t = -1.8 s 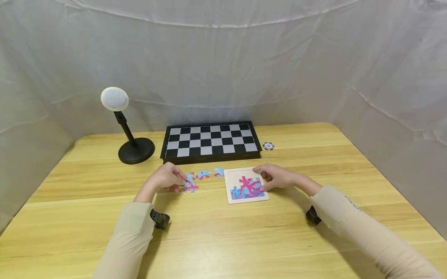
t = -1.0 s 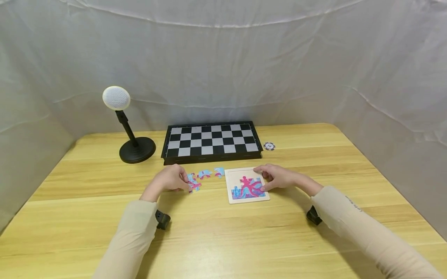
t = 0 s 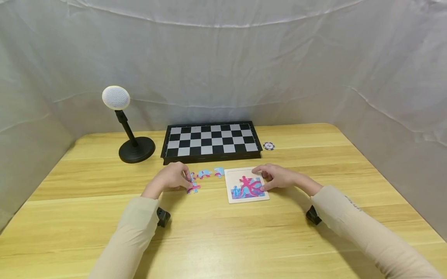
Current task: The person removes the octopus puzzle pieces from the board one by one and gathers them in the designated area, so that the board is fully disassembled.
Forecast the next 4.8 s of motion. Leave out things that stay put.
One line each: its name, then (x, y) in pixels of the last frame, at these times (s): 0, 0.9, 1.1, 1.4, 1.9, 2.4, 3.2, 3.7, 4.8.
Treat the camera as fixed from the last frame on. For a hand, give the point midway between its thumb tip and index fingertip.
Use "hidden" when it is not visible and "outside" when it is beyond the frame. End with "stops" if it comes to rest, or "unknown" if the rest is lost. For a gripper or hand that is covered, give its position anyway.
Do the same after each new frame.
left hand: (191, 185) (205, 178) (213, 176) (225, 174) (239, 174) (245, 178) (246, 179) (245, 177) (240, 171)

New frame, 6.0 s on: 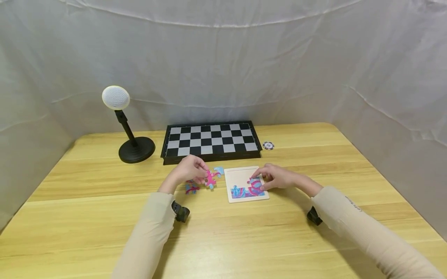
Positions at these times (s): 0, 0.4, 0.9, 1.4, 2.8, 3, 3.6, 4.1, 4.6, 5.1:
pink octopus center puzzle piece: (210, 179) (206, 183) stops
left hand: (209, 173) (205, 178) (205, 180) (205, 180) (236, 174) (240, 174) (249, 179) (252, 180) stops

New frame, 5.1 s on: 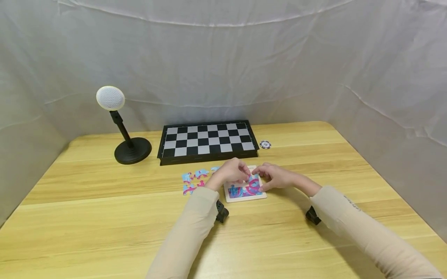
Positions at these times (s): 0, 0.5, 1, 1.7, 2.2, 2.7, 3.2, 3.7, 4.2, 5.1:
blue puzzle piece with pink arc: (254, 180) (253, 180) (250, 178) (235, 176) (224, 177) (216, 179) (216, 182) (217, 183) (218, 184) hidden
left hand: (250, 177) (251, 176) (248, 175) (233, 173) (221, 173) (214, 175) (214, 179) (215, 180) (217, 177) (232, 184)

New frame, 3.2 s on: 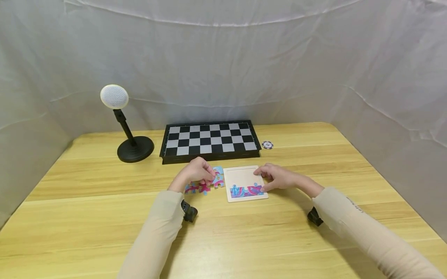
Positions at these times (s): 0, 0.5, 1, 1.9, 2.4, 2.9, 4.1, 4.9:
left hand: (216, 178) (217, 179) (218, 177) (233, 184) (235, 187) (235, 188) (236, 186) (236, 183)

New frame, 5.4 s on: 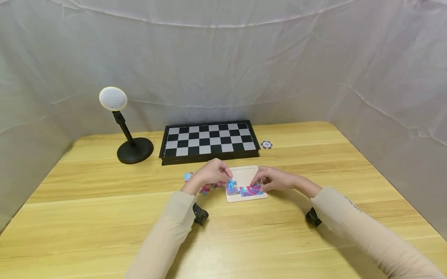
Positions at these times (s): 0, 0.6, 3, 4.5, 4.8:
blue and purple corner puzzle piece: (232, 187) (217, 187) (190, 203) stops
left hand: (232, 179) (216, 180) (207, 179) (243, 189) (243, 190)

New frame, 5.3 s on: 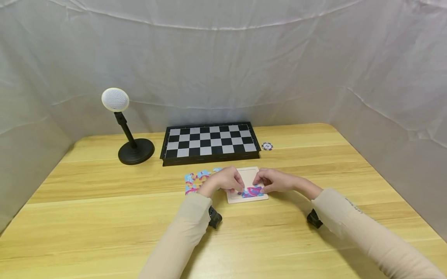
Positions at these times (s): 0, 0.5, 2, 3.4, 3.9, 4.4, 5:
pink, blue and purple puzzle piece: (247, 192) (247, 191) (222, 189) (207, 201) stops
left hand: (244, 190) (244, 188) (219, 185) (204, 197) (203, 198) (209, 192) (224, 189)

